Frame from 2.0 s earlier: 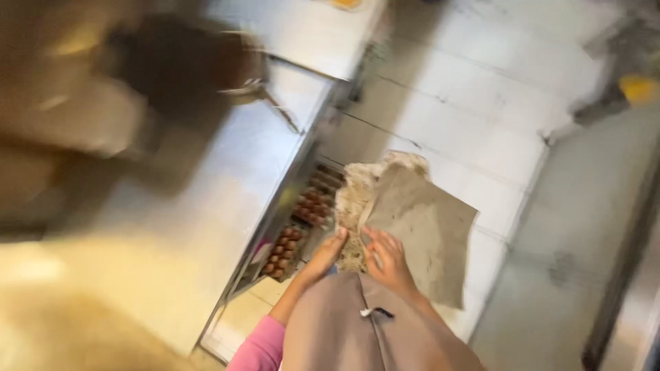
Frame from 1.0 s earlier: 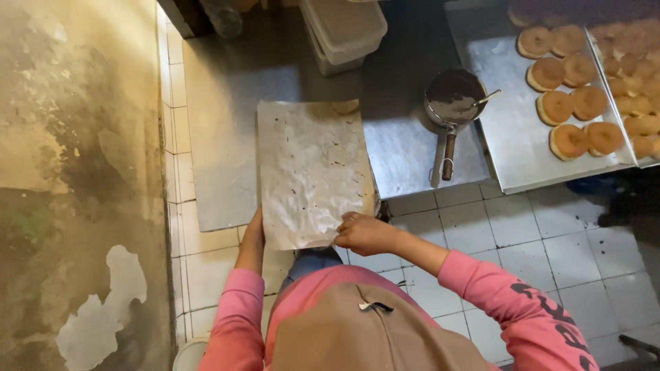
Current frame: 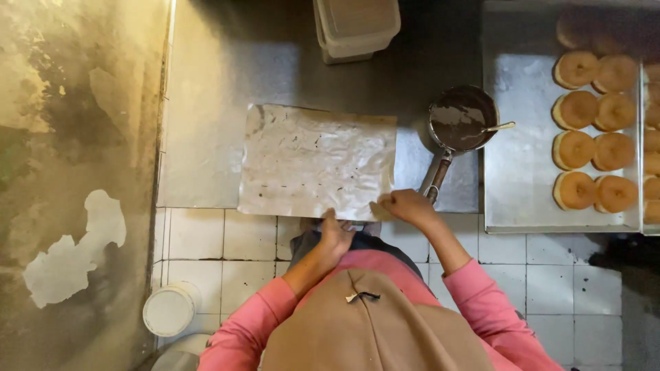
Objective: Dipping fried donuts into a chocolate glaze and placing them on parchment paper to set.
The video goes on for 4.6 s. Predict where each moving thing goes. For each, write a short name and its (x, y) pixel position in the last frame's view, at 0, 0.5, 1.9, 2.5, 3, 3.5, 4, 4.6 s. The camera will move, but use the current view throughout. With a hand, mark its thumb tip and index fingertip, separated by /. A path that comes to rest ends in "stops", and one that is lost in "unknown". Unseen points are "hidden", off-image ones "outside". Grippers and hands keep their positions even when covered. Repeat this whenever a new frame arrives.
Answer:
parchment paper sheet: (318, 163) (343, 156) (362, 144) (378, 144) (379, 144) (382, 142) (366, 146) (366, 146)
ring donut: (574, 191) (574, 191) (574, 191) (571, 187) (555, 181) (566, 170) (488, 110) (458, 114)
left hand: (329, 205)/(339, 207) (306, 138)/(292, 109) (305, 195)/(287, 172) (307, 200)/(288, 181) (310, 201)/(290, 183) (312, 197)/(301, 179) (310, 200)/(305, 181) (309, 199)/(306, 181)
right hand: (383, 202)/(394, 208) (376, 214)/(374, 215) (447, 175)/(463, 159) (575, 191)/(577, 190) (528, 195)/(559, 169) (571, 167)/(578, 157) (475, 119)/(490, 89) (443, 125)/(460, 104)

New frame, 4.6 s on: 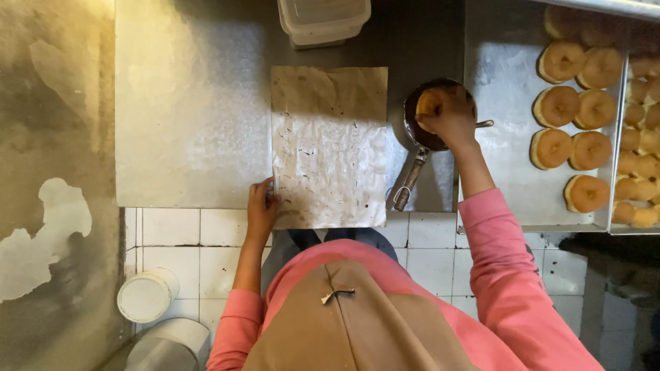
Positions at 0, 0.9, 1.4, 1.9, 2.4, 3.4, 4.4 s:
ring donut: (432, 109) (479, 88) (453, 109) (479, 108) (480, 108) (324, 100) (319, 106)
left hand: (277, 197)/(273, 178) (274, 201)/(271, 179) (278, 198)/(273, 179) (276, 197)/(272, 179) (279, 197)/(274, 178) (302, 198)/(300, 183) (305, 200)/(304, 183)
right hand: (417, 120)/(435, 97) (466, 98)/(485, 64) (439, 112)/(457, 89) (507, 105)/(491, 98) (504, 111)/(488, 100) (352, 98)/(337, 95) (349, 106)/(340, 112)

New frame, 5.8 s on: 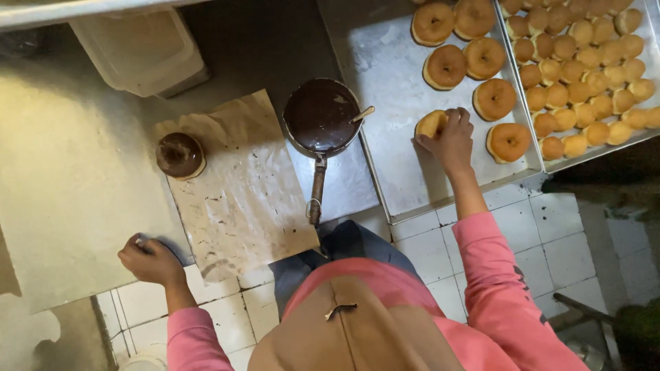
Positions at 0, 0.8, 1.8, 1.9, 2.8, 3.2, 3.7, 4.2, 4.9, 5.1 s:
ring donut: (432, 126) (387, 88) (311, 118) (312, 120) (319, 69) (323, 100) (336, 70) (339, 95) (232, 121) (237, 128)
right hand: (420, 140)/(445, 117) (401, 88)/(408, 61) (320, 132)/(321, 99) (322, 129)/(321, 101) (339, 80)/(339, 37) (338, 89)/(334, 73) (374, 62)/(361, 45) (369, 90)/(351, 85) (260, 114)/(240, 116) (263, 121)/(245, 124)

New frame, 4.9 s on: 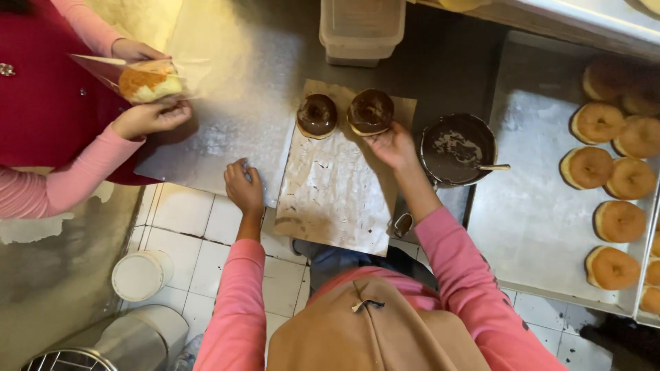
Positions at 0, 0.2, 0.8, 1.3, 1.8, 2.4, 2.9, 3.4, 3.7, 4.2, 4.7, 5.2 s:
ring donut: (370, 112) (362, 119) (358, 120) (366, 129) stops
ring donut: (620, 222) (620, 222) (620, 222) (620, 222) (628, 207) (595, 196) (609, 182) (513, 137) (467, 138) (469, 143) (528, 125) (490, 140)
left hand: (248, 168)/(247, 162) (247, 170)/(247, 163) (247, 169)/(246, 160) (246, 171)/(244, 162) (241, 168)/(240, 160) (244, 167)/(240, 159) (249, 166)/(247, 159) (251, 173)/(250, 165) (252, 173)/(251, 165) (250, 173)/(250, 167) (250, 171)/(249, 164) (262, 164)/(263, 159)
right hand: (393, 118)/(375, 111) (385, 124)/(368, 119) (384, 126)/(376, 128) (486, 160)/(482, 145) (612, 214)/(601, 215) (548, 200)/(599, 191) (602, 178)/(590, 173) (485, 141)/(489, 111) (441, 155)/(453, 126) (445, 156)/(462, 130) (492, 139)/(517, 99) (470, 144)/(497, 114)

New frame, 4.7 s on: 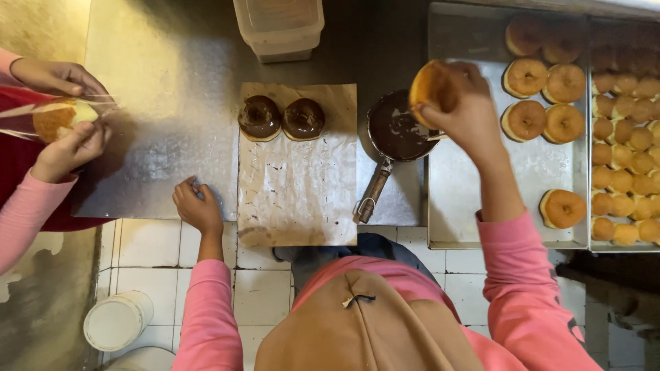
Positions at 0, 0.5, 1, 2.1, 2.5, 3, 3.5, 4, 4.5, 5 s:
ring donut: (432, 92) (414, 112) (426, 125) (346, 135) (350, 133) (350, 135) (350, 127) stops
ring donut: (563, 208) (563, 208) (563, 208) (563, 208) (563, 208) (563, 208) (563, 208) (563, 208) (563, 208) (580, 201)
left hand: (197, 187)/(195, 180) (210, 177)/(209, 171) (250, 164)/(245, 159) (251, 155)/(248, 155) (251, 158)/(249, 159) (251, 159)/(248, 158) (255, 158)/(251, 155) (250, 157)/(236, 146) (258, 165)/(243, 151) (266, 189)/(255, 174)
right hand: (419, 110)/(433, 67) (404, 118)/(422, 84) (454, 121)/(438, 112) (366, 141)/(352, 131) (366, 141)/(355, 131) (371, 145)/(362, 138) (374, 151)/(365, 148) (454, 194)/(393, 163) (554, 213)/(557, 227) (567, 213)/(583, 218)

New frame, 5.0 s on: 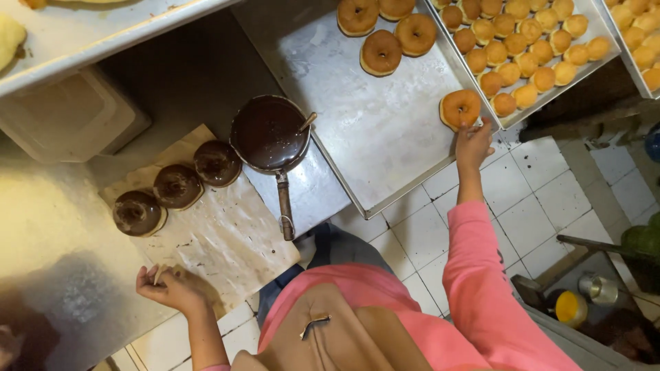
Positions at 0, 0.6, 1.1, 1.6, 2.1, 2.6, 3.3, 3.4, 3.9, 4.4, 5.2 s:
ring donut: (460, 108) (428, 118) (407, 132) (324, 108) (262, 146) (267, 151) (256, 128) (262, 132) (284, 121) (281, 122) (205, 236)
left hand: (166, 273)/(145, 268) (177, 255)/(151, 253) (200, 251)/(183, 243) (278, 225)/(273, 216) (289, 229)/(288, 217) (294, 233)/(291, 218) (295, 232)/(293, 218) (295, 231)/(293, 218) (289, 232)/(285, 221) (232, 260)/(227, 243) (156, 302)/(154, 288)
right hand: (462, 121)/(479, 117) (428, 132)/(447, 122) (394, 134)/(421, 110) (330, 112)/(321, 74) (266, 167)/(253, 133) (269, 172)/(261, 141) (259, 148)/(240, 108) (261, 145)/(249, 110) (301, 104)/(281, 113) (299, 114)/(277, 116) (220, 224)/(206, 232)

